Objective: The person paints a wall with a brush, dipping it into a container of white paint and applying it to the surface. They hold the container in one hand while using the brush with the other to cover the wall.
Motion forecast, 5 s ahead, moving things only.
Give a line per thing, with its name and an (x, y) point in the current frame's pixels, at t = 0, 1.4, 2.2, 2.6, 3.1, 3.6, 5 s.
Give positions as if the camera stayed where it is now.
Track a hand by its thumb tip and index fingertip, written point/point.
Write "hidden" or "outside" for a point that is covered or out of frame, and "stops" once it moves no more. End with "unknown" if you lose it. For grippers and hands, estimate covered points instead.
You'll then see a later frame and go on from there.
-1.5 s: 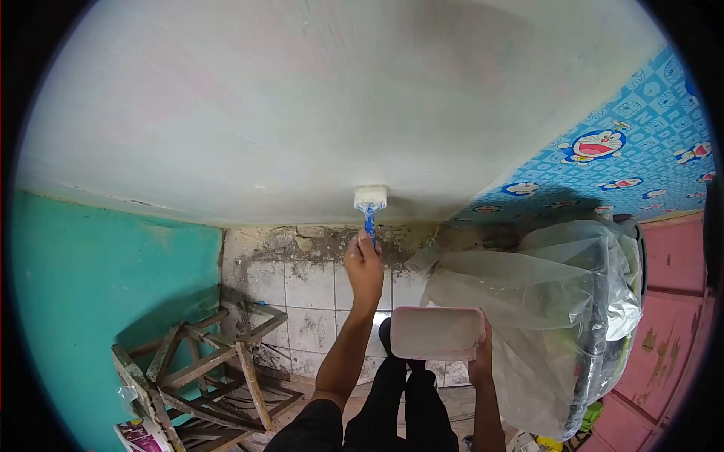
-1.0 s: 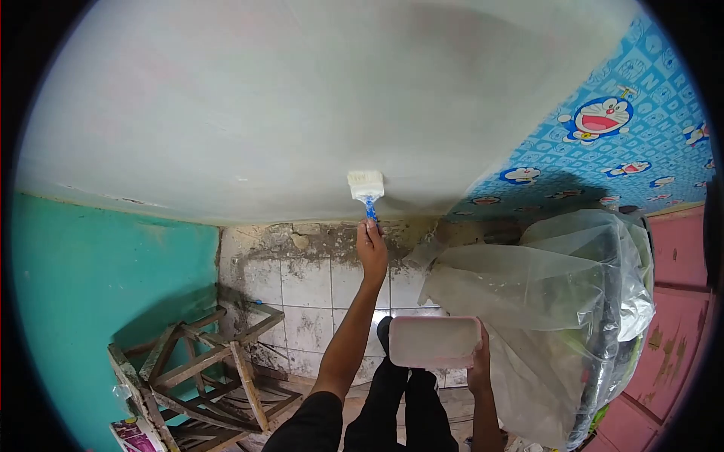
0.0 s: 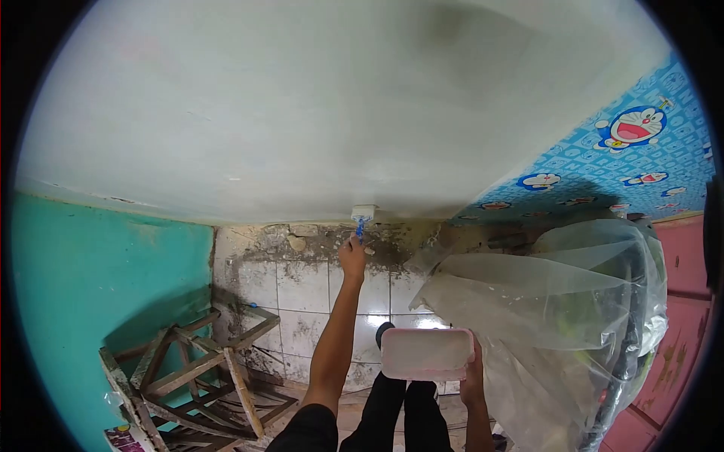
paintbrush with blue handle: (361, 221) (327, 211) (326, 209) (330, 217) (285, 189) (355, 237) (354, 237)
pink rectangular paint container: (428, 354) (417, 380) (407, 395) (411, 395) (401, 388) (412, 380) (408, 366)
left hand: (354, 233)/(363, 243) (319, 225)/(331, 233) (324, 239)/(330, 244) (325, 232)/(332, 239) (282, 229)/(299, 236) (351, 246)/(355, 255) (352, 250)/(356, 257)
right hand: (472, 356)/(467, 332) (464, 384)/(463, 354) (458, 399)/(452, 365) (463, 401)/(458, 369) (453, 394)/(449, 361) (458, 382)/(457, 357) (449, 369)/(450, 346)

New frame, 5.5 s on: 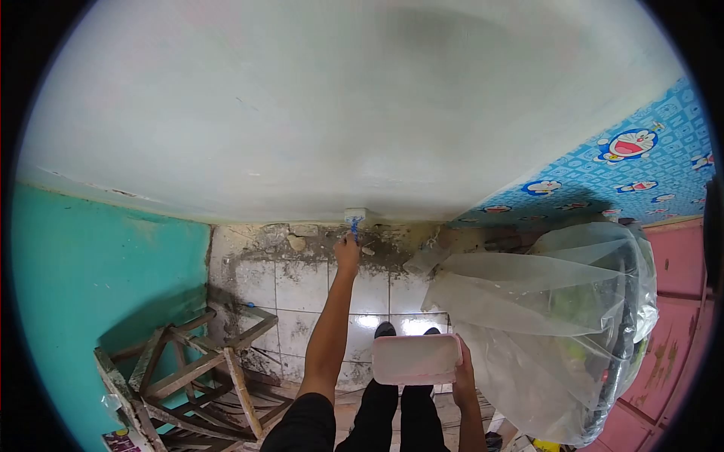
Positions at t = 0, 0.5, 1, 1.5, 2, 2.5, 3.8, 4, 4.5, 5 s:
paintbrush with blue handle: (354, 223) (300, 193) (356, 204) (370, 228) (357, 196) hidden hidden hidden (339, 240) outside
pink rectangular paint container: (417, 359) (417, 365) (422, 368) (429, 368) (441, 376) (472, 410) (573, 372) (574, 366) (556, 365) (467, 393)
left hand: (349, 230)/(358, 239) (284, 236)/(309, 236) (354, 229)/(361, 237) (369, 236)/(373, 245) (344, 213)/(364, 223) unknown
right hand: (460, 358)/(455, 337) (464, 363)/(459, 339) (467, 365)/(460, 343) (474, 364)/(467, 343) (489, 371)/(481, 346) (538, 395)/(518, 364) (642, 359)/(617, 321) (642, 348)/(618, 310) (633, 351)/(606, 313) (582, 380)/(527, 343)

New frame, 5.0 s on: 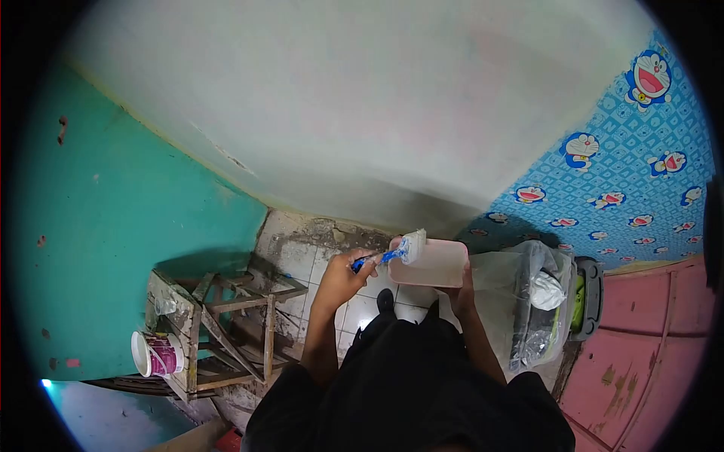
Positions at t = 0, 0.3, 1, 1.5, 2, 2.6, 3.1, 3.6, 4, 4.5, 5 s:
paintbrush with blue handle: (396, 252) (372, 256) (353, 245) (360, 255) (371, 226) (372, 191) (373, 202) (352, 145) (374, 168) (372, 206) (332, 148)
pink rectangular paint container: (430, 262) (409, 261) (385, 264) (407, 253) (418, 241) (435, 258) (439, 260) (430, 259) (432, 265) (432, 264) (423, 260)
left hand: (377, 260)/(378, 258) (368, 246)/(364, 243) (351, 233)/(344, 236) (335, 267)/(342, 272) (352, 240)/(356, 245) (369, 204)/(370, 209) (367, 209)/(370, 219) (341, 165)/(349, 172) (369, 189)/(373, 195) (369, 217)/(370, 224) (321, 164)/(333, 170)
right hand: (470, 263)/(453, 253) (450, 262)/(434, 251) (423, 268)/(414, 254) (443, 262)/(429, 251) (452, 253)/(445, 241) (469, 271)/(462, 261) (470, 273)/(469, 264) (462, 271)/(460, 261) (464, 277)/(463, 267) (464, 276)/(464, 266) (454, 270)/(453, 260)

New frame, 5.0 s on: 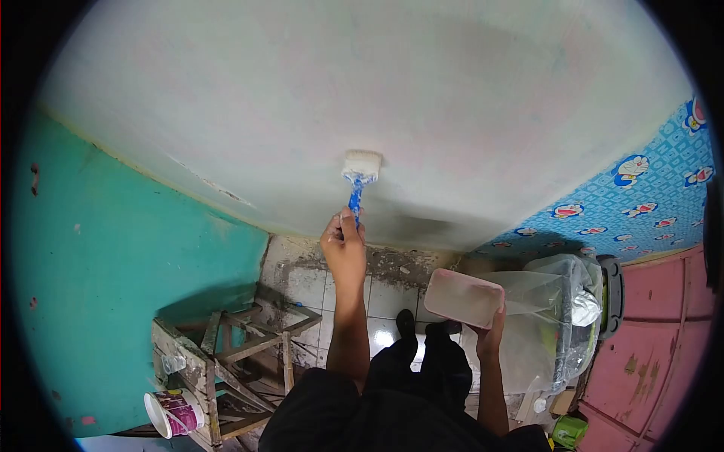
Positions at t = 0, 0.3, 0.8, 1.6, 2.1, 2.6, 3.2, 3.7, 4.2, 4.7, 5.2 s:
paintbrush with blue handle: (358, 185) (361, 184) (377, 234) (338, 184) (373, 229) (369, 226) (346, 195) (367, 235) (351, 201) (340, 150) (379, 233)
pink rectangular paint container: (464, 298) (460, 297) (465, 300) (454, 300) (456, 301) (452, 300) (446, 297) (454, 297) (456, 287) (468, 278) (479, 282)
left hand: (346, 209)/(361, 214) (353, 214)/(364, 214) (373, 249)/(373, 254) (333, 216)/(345, 222) (369, 247)/(370, 253) (364, 234)/(369, 243) (341, 222)/(350, 225) (365, 249)/(366, 257) (342, 216)/(351, 225) (332, 186)/(348, 186) (373, 248)/(375, 255)
right hand: (502, 308)/(495, 293) (500, 306)/(494, 291) (503, 308)/(497, 293) (494, 306)/(488, 291) (494, 306)/(491, 292) (489, 304)/(486, 290) (483, 300)/(479, 287) (492, 300)/(487, 287) (498, 288)/(487, 275) (513, 273)/(497, 260) (523, 277)/(508, 265)

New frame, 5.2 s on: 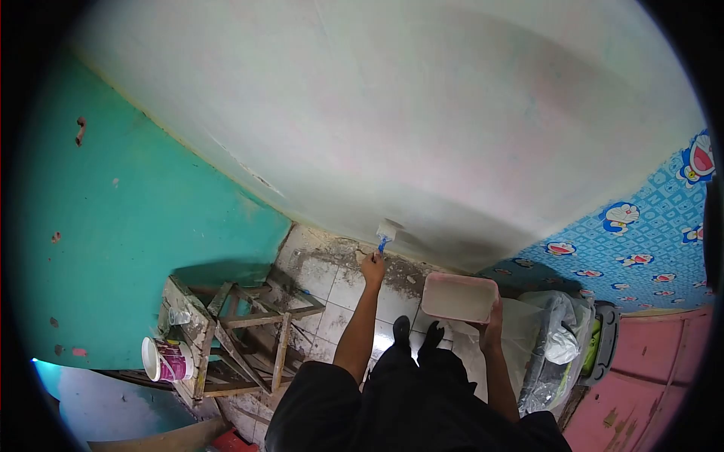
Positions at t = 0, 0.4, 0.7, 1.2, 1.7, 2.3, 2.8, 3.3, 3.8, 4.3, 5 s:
paintbrush with blue handle: (385, 238) (389, 205) (380, 154) (399, 214) (398, 236) (376, 176) (398, 242) (387, 235) (353, 203) (389, 244) (395, 237)
pink rectangular paint container: (459, 297) (461, 298) (460, 301) (470, 310) (471, 305) (456, 306) (450, 313) (421, 315) (408, 315) (408, 320) (415, 312)
left hand: (377, 250)/(378, 257) (378, 217)/(387, 232) (363, 187)/(382, 199) (392, 235)/(396, 241) (392, 244)/(395, 252) (371, 207)/(382, 208) (392, 255)/(393, 262) (382, 240)/(386, 249) (347, 225)/(355, 228) (385, 255)/(385, 261) (390, 244)/(394, 253)
right hand: (499, 301)/(491, 288) (501, 299)/(490, 287) (501, 301)/(489, 288) (510, 311)/(499, 300) (509, 307)/(500, 296) (491, 305)/(483, 292) (485, 315)/(479, 305) (453, 326)/(451, 315) (440, 324)/(439, 312) (436, 330)/(438, 320) (442, 321)/(445, 313)

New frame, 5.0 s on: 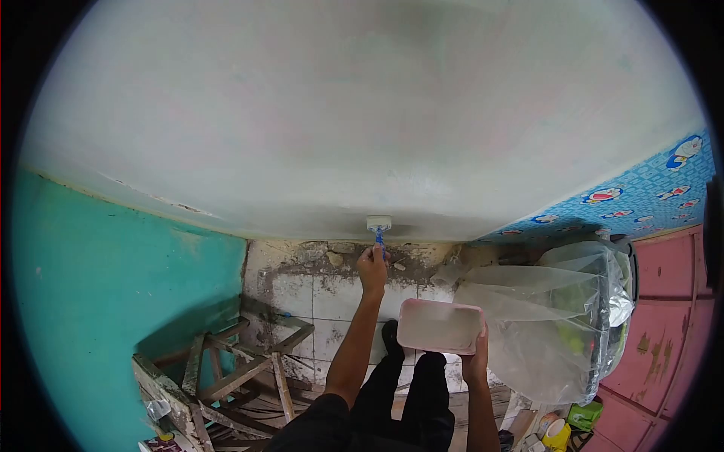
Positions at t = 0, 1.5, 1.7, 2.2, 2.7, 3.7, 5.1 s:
paintbrush with blue handle: (379, 232) (375, 237) (361, 232) (364, 237) (369, 246) (352, 233) (266, 168)
pink rectangular paint container: (440, 327) (442, 326) (437, 325) (430, 326) (430, 326) (423, 328) (435, 344)
left hand: (375, 244)/(384, 254) (368, 246)/(375, 255) (353, 251)/(365, 257) (363, 253)/(365, 262) (367, 255)/(372, 264) (351, 252)/(357, 258) (260, 221)/(282, 226)
right hand: (483, 331)/(478, 314) (483, 330)/(477, 316) (478, 330)/(473, 314) (471, 329)/(464, 315) (467, 330)/(463, 315) (461, 329)/(456, 313) (496, 354)/(478, 329)

